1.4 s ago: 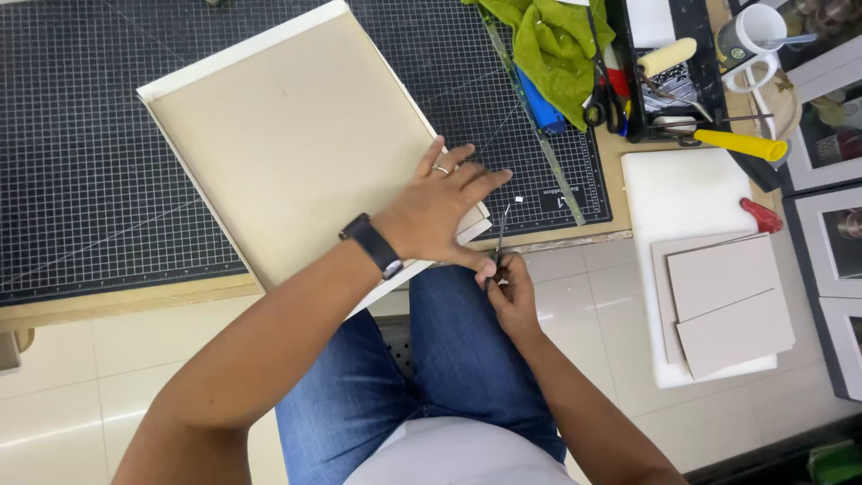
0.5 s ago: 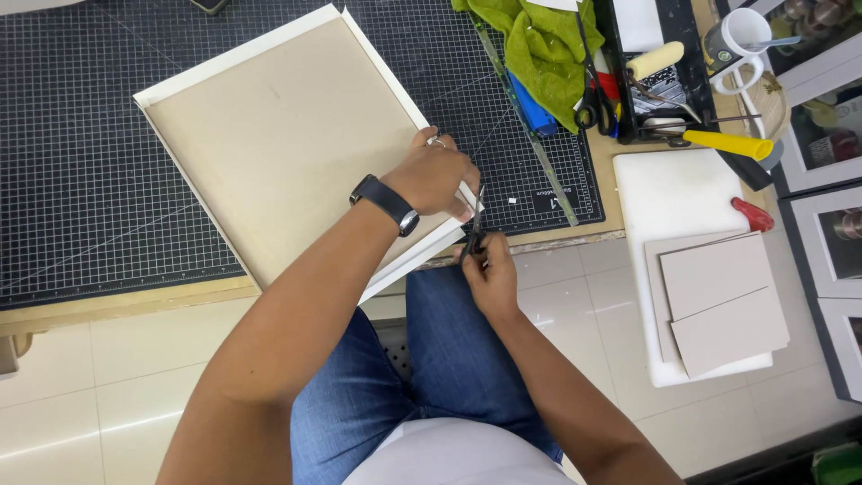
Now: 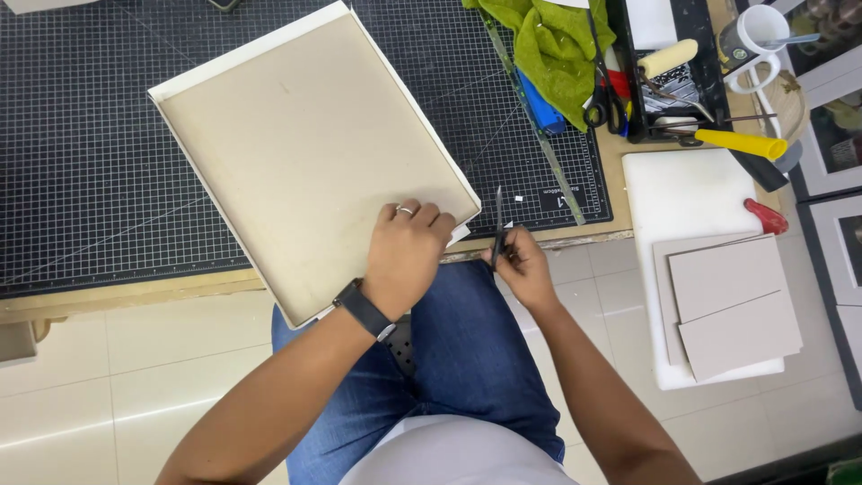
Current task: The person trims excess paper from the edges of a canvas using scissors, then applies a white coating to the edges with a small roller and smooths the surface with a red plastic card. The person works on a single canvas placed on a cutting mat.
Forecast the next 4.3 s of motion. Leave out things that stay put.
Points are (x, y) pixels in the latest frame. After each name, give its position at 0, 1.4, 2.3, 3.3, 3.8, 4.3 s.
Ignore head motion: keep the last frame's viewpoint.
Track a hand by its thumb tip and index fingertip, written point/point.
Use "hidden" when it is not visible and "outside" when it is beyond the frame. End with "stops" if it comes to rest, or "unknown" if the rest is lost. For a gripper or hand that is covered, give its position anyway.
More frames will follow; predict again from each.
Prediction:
cardboard box covered in white paper: (317, 162) (280, 201) (287, 241) (321, 257) stops
small black-handled scissors: (498, 232) (495, 206) (438, 202) (412, 147) (402, 128) (409, 105)
left hand: (447, 240)/(446, 227) (397, 291)/(387, 290) (196, 151)/(199, 148) (306, 124)/(298, 131) stops
right hand: (482, 251)/(498, 249) (467, 223)/(482, 225) (421, 233)/(422, 228) (419, 180)/(441, 170) (411, 153)/(428, 153) (422, 132)/(433, 141)

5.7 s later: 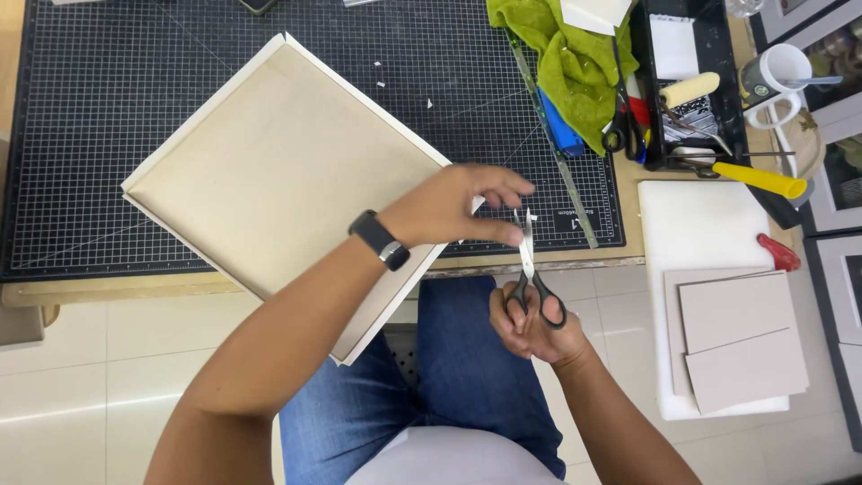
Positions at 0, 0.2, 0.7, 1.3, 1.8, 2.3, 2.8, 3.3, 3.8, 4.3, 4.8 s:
cardboard box covered in white paper: (303, 191) (303, 191) (300, 193) (299, 188) (298, 186) (300, 188) (297, 191) (266, 201) (269, 201) (259, 204) (249, 202)
small black-handled scissors: (529, 272) (532, 295) (530, 245) (480, 237) (476, 224) (472, 218) (506, 194) (458, 275) (459, 269) (438, 275) (411, 261)
left hand: (522, 245)/(531, 192) (520, 246)/(525, 234) (470, 231)/(481, 199) (462, 199)/(465, 168) (462, 198)/(465, 167) (460, 199)/(462, 150) (446, 229)/(454, 212) (401, 287)/(403, 262) (408, 281)/(405, 276) (396, 277)/(391, 274) (374, 275)/(372, 268)
right hand: (560, 296)/(517, 319) (572, 316)/(529, 342) (518, 269)/(512, 277) (468, 256)/(484, 255) (464, 245)/(485, 242) (466, 239)/(482, 238) (484, 204)/(472, 213) (433, 304)/(427, 298) (446, 296)/(463, 291) (442, 297)/(455, 270) (423, 280)/(437, 249)

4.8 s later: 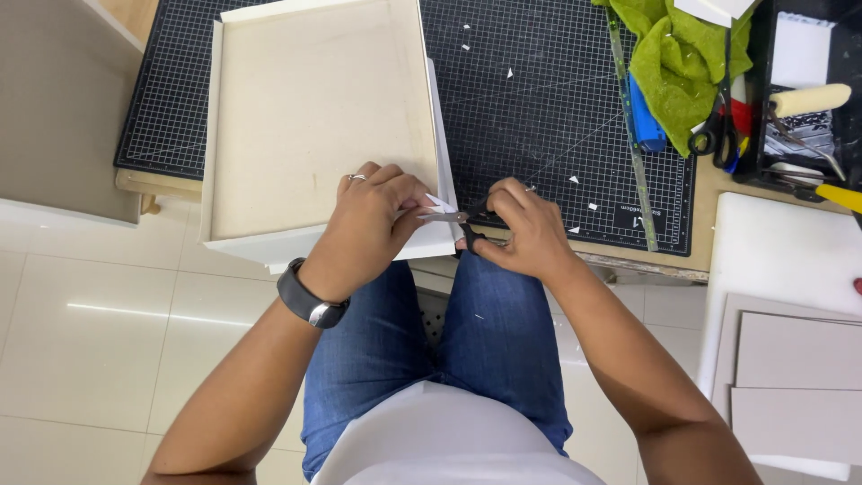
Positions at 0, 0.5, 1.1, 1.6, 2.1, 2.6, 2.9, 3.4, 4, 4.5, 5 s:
cardboard box covered in white paper: (327, 129) (323, 128) (327, 131) (363, 195) (368, 199) (363, 198) (362, 198) (374, 194) (403, 144) (420, 140) (400, 134)
small black-handled scissors: (462, 220) (460, 219) (490, 212) (511, 177) (521, 161) (498, 131) (495, 125) (528, 182) (468, 260) (572, 253) (576, 255)
left hand: (425, 217)/(424, 210) (423, 216)/(424, 210) (428, 232)/(428, 228) (430, 348)/(423, 338) (500, 137)/(483, 87) (484, 131)/(477, 93) (483, 132)/(476, 92) (349, 126)/(289, 66) (415, 45)/(397, 19) (521, 253)/(518, 212) (495, 213)/(491, 205)
right hand: (469, 241)/(489, 213) (461, 239)/(486, 216) (479, 221)/(497, 222) (485, 195)/(488, 196) (505, 180)/(522, 190) (492, 162)/(509, 156) (496, 154)/(509, 149) (507, 200)/(499, 207) (434, 291)/(460, 239) (538, 262)/(542, 265) (550, 273)/(579, 261)

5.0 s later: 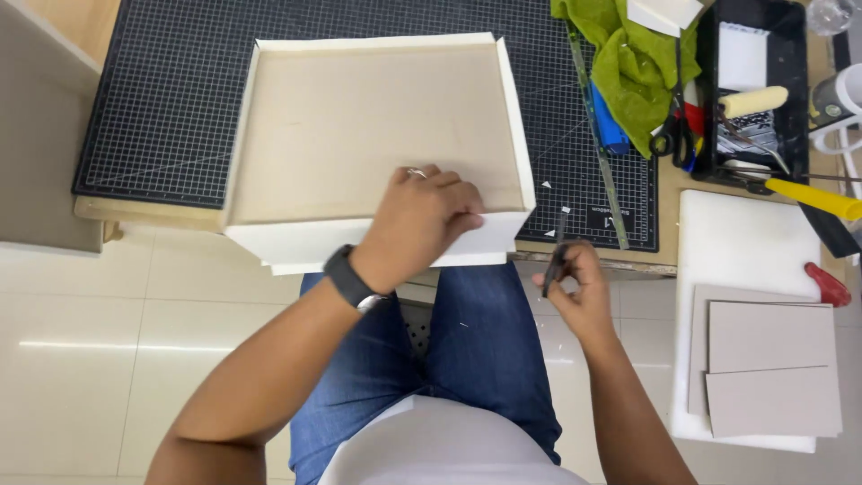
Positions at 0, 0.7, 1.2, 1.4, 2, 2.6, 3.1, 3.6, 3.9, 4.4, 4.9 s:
cardboard box covered in white paper: (380, 148) (370, 151) (370, 153) (375, 172) (382, 169) (363, 216) (377, 223) (364, 212) (377, 165) (376, 158) (363, 150)
small black-handled scissors: (556, 259) (521, 232) (558, 235) (563, 220) (538, 142) (457, 330) (473, 323) (480, 232) (420, 281) (567, 243) (529, 231)
left hand: (477, 221)/(473, 215) (460, 218)/(456, 218) (463, 243)/(454, 235) (456, 284)/(446, 274) (265, 148)/(249, 136) (342, 68)/(347, 72) (388, 91)/(397, 77) (314, 152)/(255, 107) (388, 86)/(368, 20) (471, 244)/(468, 240) (442, 210)/(440, 204)
right hand: (532, 277)/(560, 263) (506, 256)/(539, 235) (533, 237)/(543, 242) (536, 227)/(539, 235) (521, 159)/(519, 173) (456, 372)/(443, 364) (475, 367)/(458, 359) (463, 258)/(461, 257) (393, 322)/(400, 313) (532, 263)/(557, 262) (518, 254)/(548, 235)

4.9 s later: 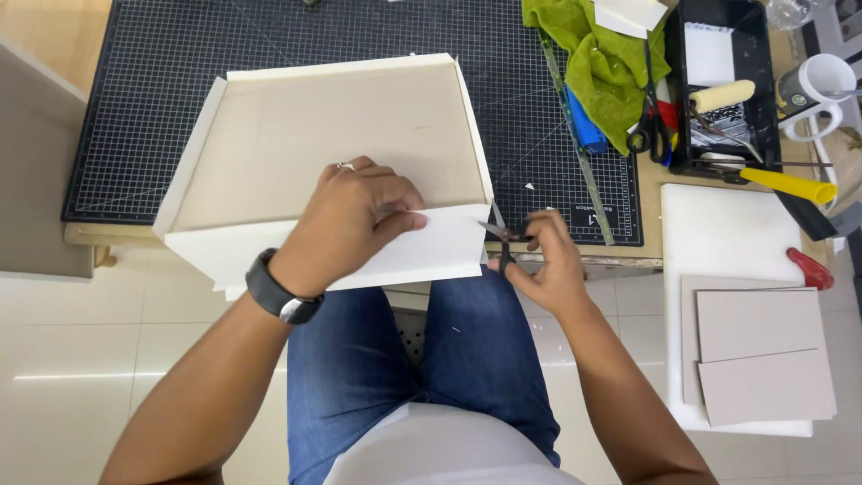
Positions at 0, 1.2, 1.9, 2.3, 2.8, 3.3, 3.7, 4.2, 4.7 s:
cardboard box covered in white paper: (334, 168) (333, 172) (352, 200) (362, 201) (352, 195) (398, 234) (397, 240) (399, 237) (392, 214)
small black-handled scissors: (506, 237) (522, 227) (574, 206) stops
left hand: (416, 222)/(414, 217) (419, 233)/(418, 228) (397, 220)/(396, 197) (360, 113)/(356, 78) (311, 86)/(293, 105) (300, 232)/(289, 242) (364, 240)/(335, 182) (388, 218)/(383, 158) (486, 132)/(457, 89)
right hand: (499, 260)/(527, 240) (503, 234)/(520, 233) (576, 226)/(579, 219) (514, 272)/(512, 270) (415, 308)/(446, 247) (487, 222)/(517, 182) (444, 236)/(469, 179) (582, 173)/(609, 150) (851, 177)/(855, 177)

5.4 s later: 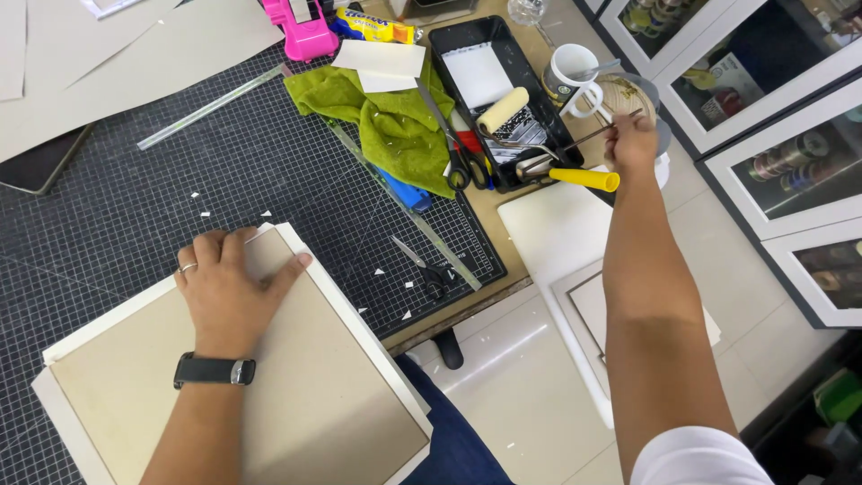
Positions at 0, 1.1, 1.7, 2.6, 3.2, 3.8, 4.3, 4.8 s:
cardboard box covered in white paper: (236, 384) (239, 386) (240, 384) (240, 398) (258, 411) (261, 421) stops
thin brown glue brush: (589, 136) (608, 85) (544, 67) (581, 101) (350, 248) (320, 253) (322, 256) (367, 248)
left hand: (303, 260)/(249, 235) (307, 258)/(256, 237) (310, 258)/(256, 239) (307, 261)/(262, 234) (314, 257)/(272, 232) (312, 259)/(269, 233) (313, 259)/(271, 233) (313, 255)/(283, 231)
right hand: (618, 115)/(618, 121) (601, 71)/(599, 87) (523, 70)/(519, 79) (575, 87)/(579, 94) (357, 236)/(345, 237) (319, 241)/(307, 240) (321, 241)/(309, 242) (382, 229)/(367, 231)

